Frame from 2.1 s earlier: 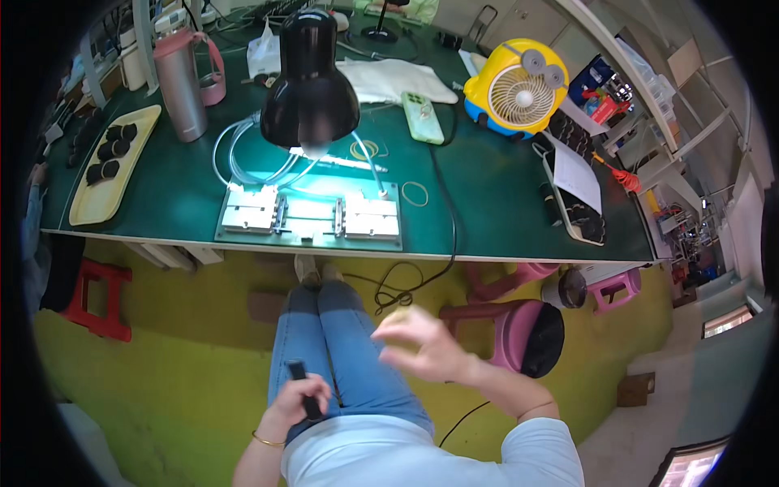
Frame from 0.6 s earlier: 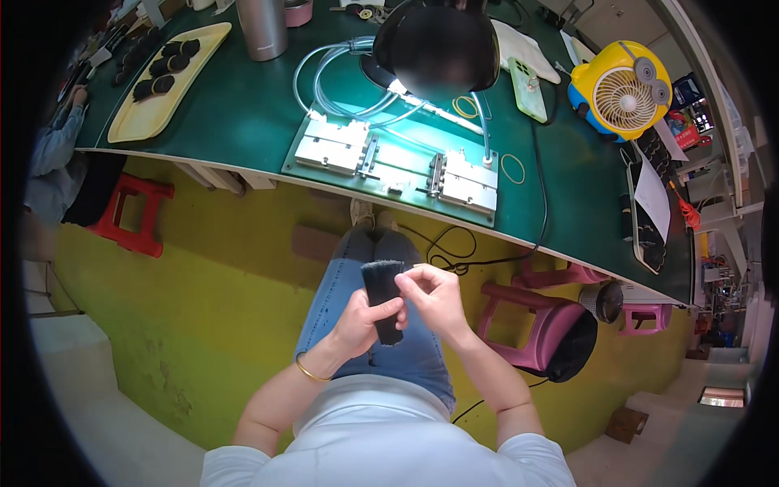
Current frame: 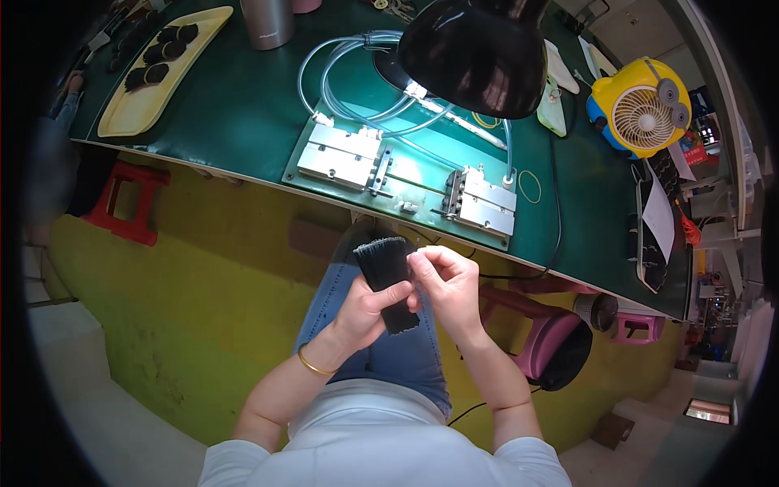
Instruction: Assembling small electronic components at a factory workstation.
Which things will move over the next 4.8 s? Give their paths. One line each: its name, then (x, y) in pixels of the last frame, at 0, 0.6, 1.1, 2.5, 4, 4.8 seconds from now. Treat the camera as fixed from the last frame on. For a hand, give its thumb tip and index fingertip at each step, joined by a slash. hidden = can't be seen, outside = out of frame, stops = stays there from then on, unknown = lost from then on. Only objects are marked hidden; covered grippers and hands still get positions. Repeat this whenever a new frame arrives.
bundle of thin black wires: (388, 282) (389, 293) (391, 289) (388, 290) (390, 294) (386, 266)
right hand: (414, 257)/(407, 263) (413, 264)/(405, 270) (411, 260)/(407, 265) (416, 261)/(408, 262) (415, 269)/(412, 272) (412, 232)/(400, 235)

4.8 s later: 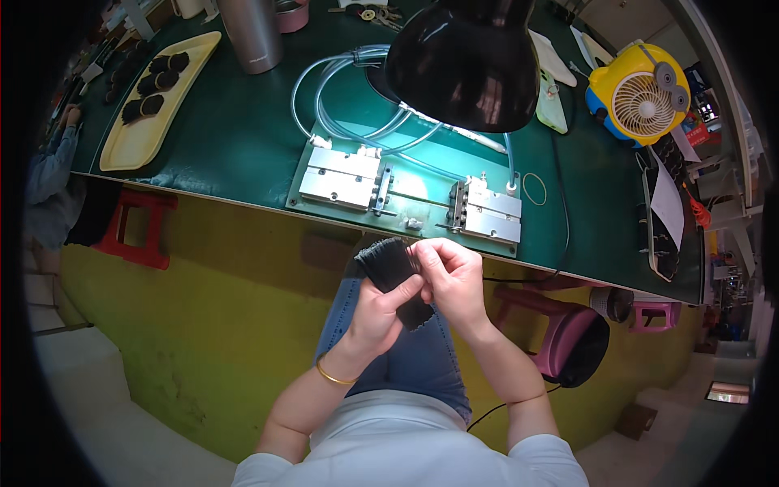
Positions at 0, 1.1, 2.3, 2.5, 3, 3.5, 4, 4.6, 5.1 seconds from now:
bundle of thin black wires: (396, 281) (386, 272) (386, 273) (387, 270) (387, 286) (389, 291) (388, 277) (400, 298) (399, 301)
single thin black wire: hidden hidden hidden hidden hidden (438, 265) (434, 243) hidden hidden
left hand: (421, 278)/(424, 265) (412, 270)/(412, 261) (413, 274)/(412, 256) (414, 269)/(413, 252) (411, 286)/(409, 272) (416, 291)/(415, 278) (415, 278)/(415, 266) (421, 296)/(418, 286) (423, 299)/(423, 291)
right hand: (418, 246)/(407, 250) (418, 232)/(402, 240) (417, 232)/(404, 241) (417, 227)/(406, 241) (414, 247)/(402, 262) (415, 260)/(403, 265) (415, 240)/(403, 246) (421, 265)/(407, 268) (423, 270)/(411, 274)

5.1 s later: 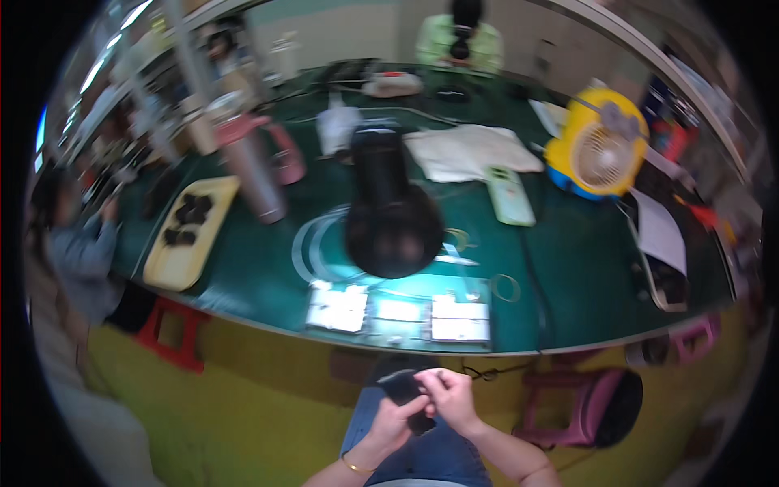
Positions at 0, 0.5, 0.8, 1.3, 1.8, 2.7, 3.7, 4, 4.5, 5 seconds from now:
bundle of thin black wires: (408, 401) (432, 403) (435, 403) (386, 405) (387, 405) (385, 406) (385, 406) (380, 404) (390, 403) (390, 420)
single thin black wire: hidden hidden hidden (599, 269) (585, 298) stops
left hand: (428, 398)/(429, 391) (447, 401)/(450, 392) (448, 401)/(451, 393) (397, 398)/(398, 395) (395, 402)/(397, 398) (397, 401)/(399, 396) (396, 402)/(396, 396) (392, 400)/(392, 396) (401, 399)/(403, 394) (399, 420)/(403, 412)
right hand: (426, 374)/(418, 378) (456, 372)/(448, 382) (460, 373)/(450, 377) (596, 266)/(597, 269) (507, 331)/(504, 305) (331, 358)/(346, 317) (399, 390)/(432, 350) (393, 381)/(422, 343) (406, 395)/(419, 364) (432, 424)/(425, 402)

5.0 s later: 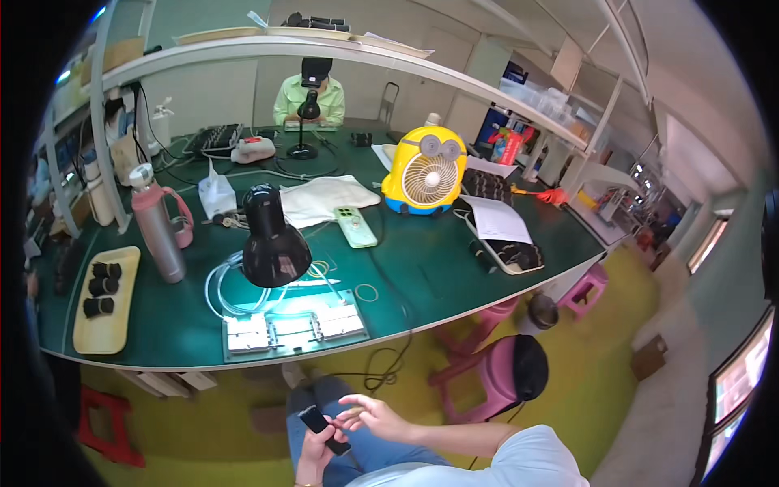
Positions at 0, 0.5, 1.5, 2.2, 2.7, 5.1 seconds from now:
bundle of thin black wires: (324, 430) (364, 451) (380, 461) (326, 430) (323, 422) (307, 383)
left hand: (331, 426)/(330, 420) (379, 450)/(376, 445) (392, 454)/(394, 450) (336, 425)/(335, 422) (334, 417)/(333, 413) unknown
right hand: (357, 415)/(342, 400) (347, 445)/(336, 449) (353, 444)/(341, 444) (359, 353)/(365, 331) (356, 366)/(354, 347) (312, 350)/(308, 359)

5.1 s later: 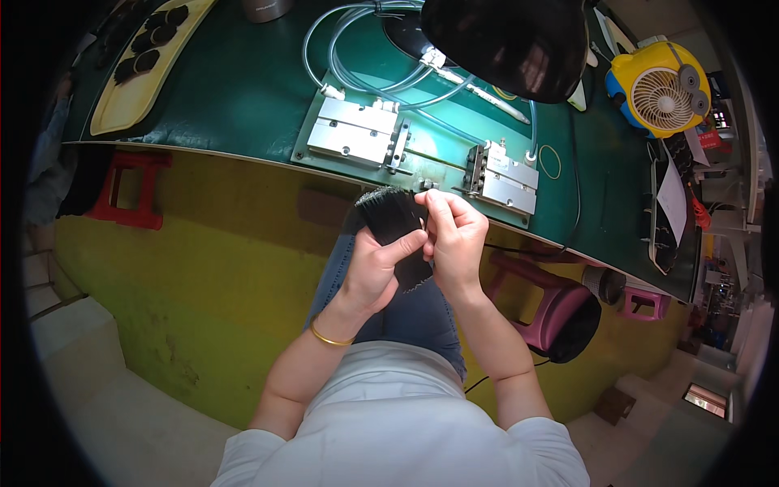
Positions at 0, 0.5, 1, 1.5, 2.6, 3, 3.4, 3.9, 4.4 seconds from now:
few thin black wires: hidden hidden hidden (443, 223) (443, 210) (444, 208) (445, 210) (446, 207) hidden

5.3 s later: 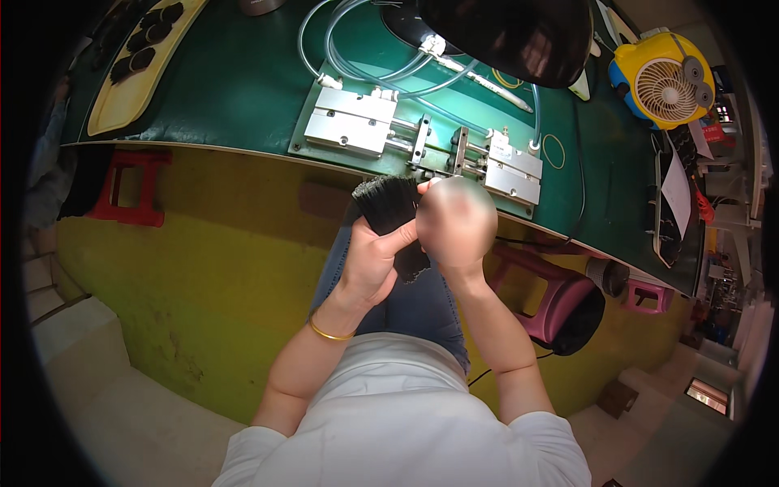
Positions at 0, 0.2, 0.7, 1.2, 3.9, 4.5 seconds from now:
bundle of thin black wires: (394, 226) (396, 227) (392, 229) (394, 225) (383, 292) (393, 240)
few thin black wires: hidden hidden (447, 200) hidden (427, 260) (447, 220)
left hand: (423, 222)/(424, 207) (424, 222)/(425, 207) (421, 222)/(421, 209) (424, 220)/(423, 207) (414, 284)/(412, 265) (422, 236)/(421, 220)
right hand: (436, 181)/(420, 191) (436, 180)/(421, 193) (431, 184)/(416, 190) (434, 179)/(418, 189) (418, 250)/(399, 268) (424, 203)/(411, 209)

